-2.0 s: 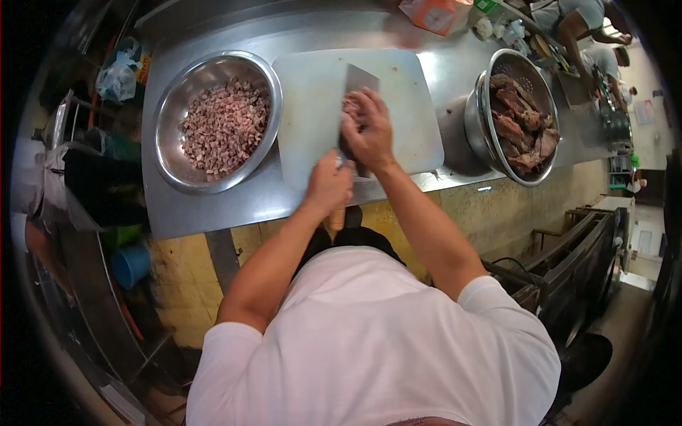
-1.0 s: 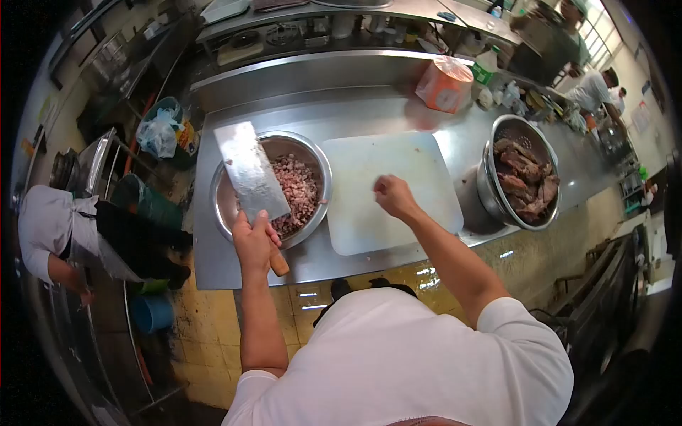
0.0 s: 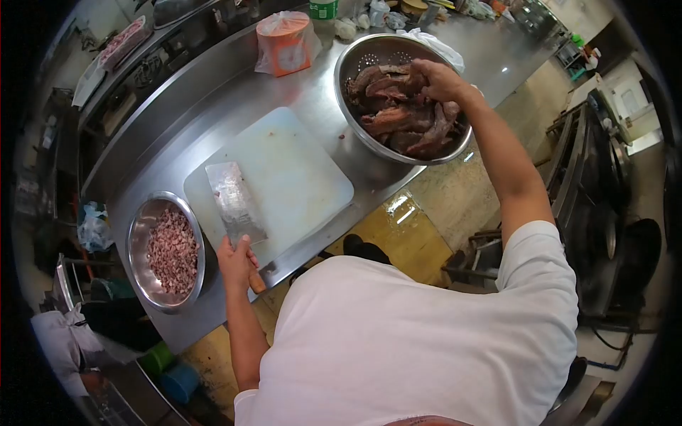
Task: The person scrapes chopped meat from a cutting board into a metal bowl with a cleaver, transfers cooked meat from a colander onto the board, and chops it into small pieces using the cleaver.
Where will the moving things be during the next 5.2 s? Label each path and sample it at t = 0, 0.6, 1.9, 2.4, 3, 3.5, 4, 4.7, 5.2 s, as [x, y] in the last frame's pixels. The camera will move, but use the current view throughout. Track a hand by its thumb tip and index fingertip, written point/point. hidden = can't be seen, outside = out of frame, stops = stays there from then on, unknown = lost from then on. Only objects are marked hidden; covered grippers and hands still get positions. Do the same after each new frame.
cleaver with wooden handle: [237, 206] [208, 212] [263, 199] [278, 174] [220, 200] [221, 210] [211, 221] [230, 214] [238, 206]
long piece of cooked meat: [418, 81] [255, 149] [239, 185] [251, 176] [254, 183] [237, 182] [245, 201] [252, 188] [258, 183]
left hand: [246, 236]/[244, 240] [223, 242]/[224, 246] [264, 224]/[264, 231] [276, 204]/[268, 204] [228, 230]/[228, 234] [227, 233]/[229, 240] [225, 248]/[227, 256] [244, 238]/[243, 242] [250, 228]/[250, 233]
right hand: [424, 85]/[410, 68] [263, 120]/[273, 103] [291, 178]/[290, 173] [295, 179]/[295, 176] [315, 141]/[317, 132] [255, 185]/[254, 177] [249, 195]/[236, 191] [256, 174]/[254, 173] [258, 176]/[256, 171]

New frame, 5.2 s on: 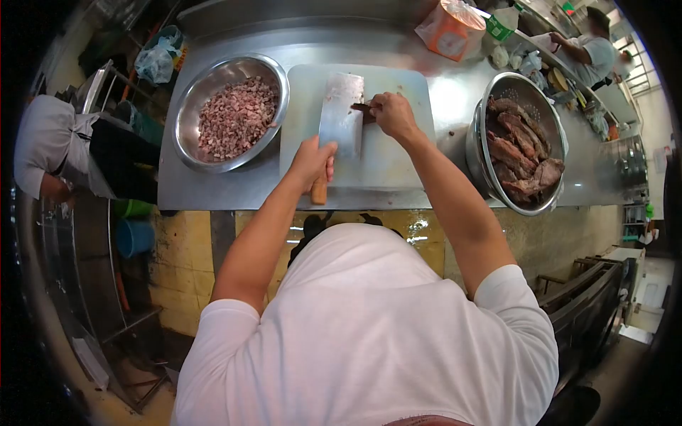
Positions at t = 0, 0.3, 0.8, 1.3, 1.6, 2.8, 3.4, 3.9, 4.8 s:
cleaver with wooden handle: [341, 119] [353, 121] [345, 142] [335, 128] [327, 123] [347, 110] [353, 112] [369, 96] [371, 100]
long piece of cooked meat: [368, 115] [330, 121] [382, 109] [365, 112] [367, 110] [359, 123] [363, 120] stops
left hand: [337, 145]/[332, 149] [348, 148]/[343, 150] [329, 172]/[322, 176] [326, 157]/[319, 162] [316, 154]/[313, 158] [322, 152]/[314, 150] [326, 148]/[321, 146] [338, 135]/[336, 128] [343, 137]/[336, 132]
right hand: [372, 109]/[372, 105] [372, 109]/[374, 108] [416, 92]/[419, 91] [369, 111]/[372, 105] [452, 112]/[447, 103] [380, 109]/[374, 94] [376, 111]/[375, 92] [376, 111]/[376, 97] [379, 110]/[380, 99]

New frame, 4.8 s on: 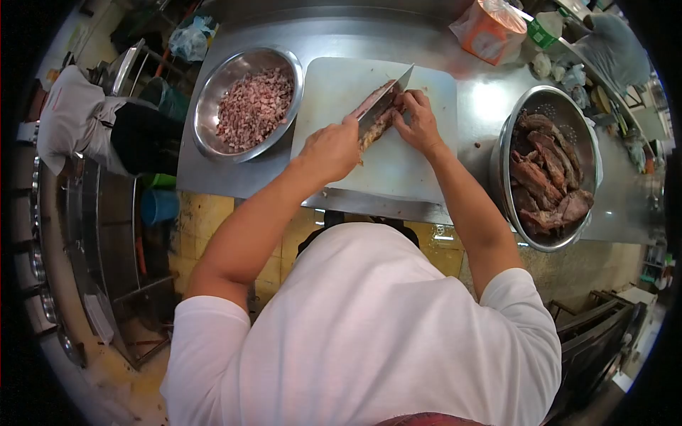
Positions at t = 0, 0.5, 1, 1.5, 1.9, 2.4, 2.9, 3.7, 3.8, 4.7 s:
cleaver with wooden handle: [383, 104] [375, 110] [370, 117] [387, 105] [386, 109] [374, 125] [386, 113] [398, 96] [394, 98] [396, 90]
long piece of cooked meat: [377, 120] [376, 127] [379, 129] [384, 127] [387, 127] [385, 129] [386, 128] [397, 115] [394, 115] [398, 104]
left hand: [348, 143]/[343, 136] [348, 157]/[341, 148] [342, 160]/[331, 159] [357, 144]/[350, 139] [361, 147]/[352, 141] [349, 166]/[340, 162] [359, 156]/[348, 152] [375, 130]/[367, 126] [370, 138]/[360, 133] [378, 125]/[369, 115]
right hand: [397, 113]/[398, 102] [396, 114]/[397, 102] [398, 113]/[399, 101] [397, 112]/[398, 100] [400, 113]/[401, 102] [401, 111]/[404, 100] [401, 111]/[404, 102] [405, 104]/[406, 96] [405, 104]/[405, 96] [404, 92]/[408, 84]

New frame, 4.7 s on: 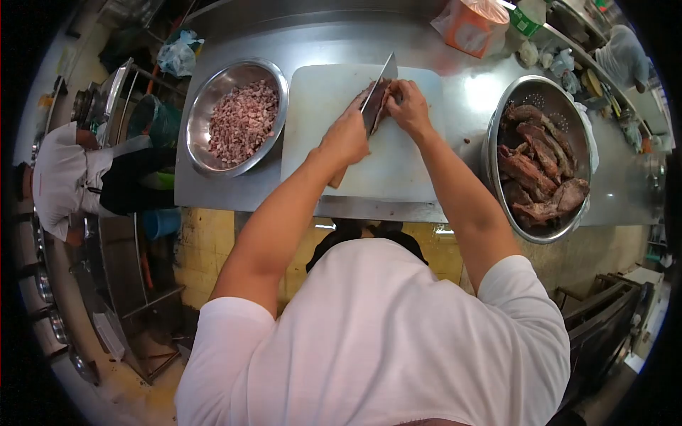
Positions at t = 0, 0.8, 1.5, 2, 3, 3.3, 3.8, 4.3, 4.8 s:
cleaver with wooden handle: [378, 94] [360, 122] [320, 123] [353, 131] [381, 120] [373, 129] [372, 122] [367, 130] [285, 117]
long piece of cooked meat: [382, 108] [376, 120] [387, 120] [375, 138] [373, 141] [375, 142] [378, 140] [375, 151] [373, 145]
left hand: [363, 131]/[354, 121] [343, 161]/[332, 154] [304, 153]/[298, 155] [327, 159]/[321, 156] [339, 163]/[339, 151] [336, 172]/[330, 165] [340, 160]/[333, 151] [335, 159]/[331, 151] [273, 157]/[275, 154]
right hand: [388, 95]/[392, 86] [387, 111]/[385, 105] [395, 136]/[398, 126] [375, 152]/[380, 152] [385, 134]/[384, 127] [386, 136]/[387, 131] [391, 142]/[391, 137] [384, 153]/[381, 148] [371, 119]/[368, 113]

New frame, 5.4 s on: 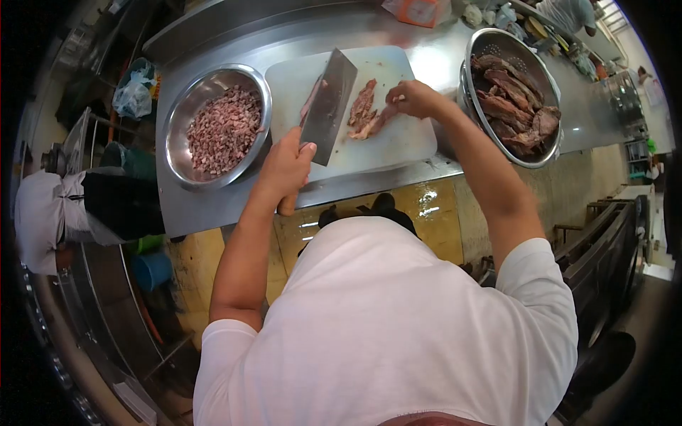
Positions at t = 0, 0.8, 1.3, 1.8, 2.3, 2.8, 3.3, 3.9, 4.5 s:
cleaver with wooden handle: [327, 109] [384, 98] [390, 94] [397, 95] [404, 92] [404, 94] [298, 92] [265, 129] [371, 113]
long piece of cooked meat: [372, 120] [381, 113] [383, 111] [388, 103] [389, 100] [386, 100] [367, 105] [358, 112] [388, 116]
left hand: [313, 147]/[308, 144] [353, 150]/[352, 141] [360, 144]/[358, 134] [364, 140]/[363, 131] [369, 135]/[368, 125] [373, 133]/[371, 124] [292, 129]/[289, 132] [266, 169]/[264, 170] [347, 154]/[340, 148]
right hand: [396, 118]/[389, 114] [393, 114]/[390, 103] [394, 114]/[393, 104] [403, 104]/[402, 95] [407, 104]/[408, 97] [407, 105]/[409, 100] [385, 106]/[380, 97] [353, 93]/[343, 88] [402, 128]/[399, 116]

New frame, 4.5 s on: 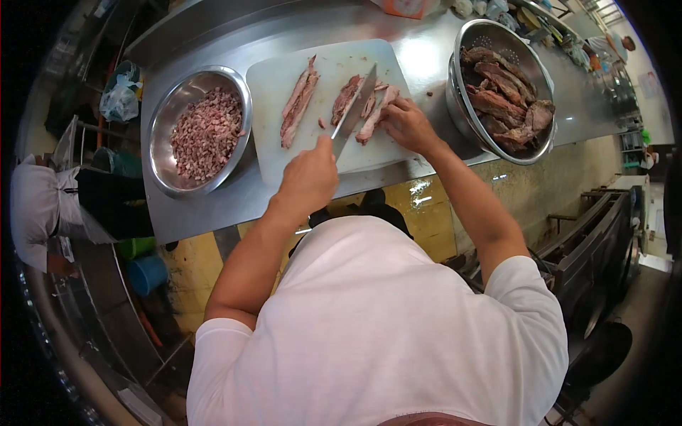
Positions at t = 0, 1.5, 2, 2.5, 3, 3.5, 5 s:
cleaver with wooden handle: [354, 113] [387, 99] [386, 103] [389, 98] [290, 113] [279, 117] [326, 94]
long piece of cooked meat: [373, 114] [366, 103] [366, 103] [364, 102] [348, 112] [334, 112] [357, 111]
left hand: [330, 157]/[322, 151] [354, 149]/[353, 136] [346, 153]/[346, 141] [355, 143]/[350, 132] [272, 146]/[263, 146] [271, 152]/[263, 151] [313, 161]/[305, 148]
right hand: [389, 126]/[385, 114] [385, 118]/[386, 111] [389, 117]/[389, 113] [387, 116]/[389, 111] [356, 136]/[340, 83] [326, 127]/[347, 95] [329, 103]/[327, 94]

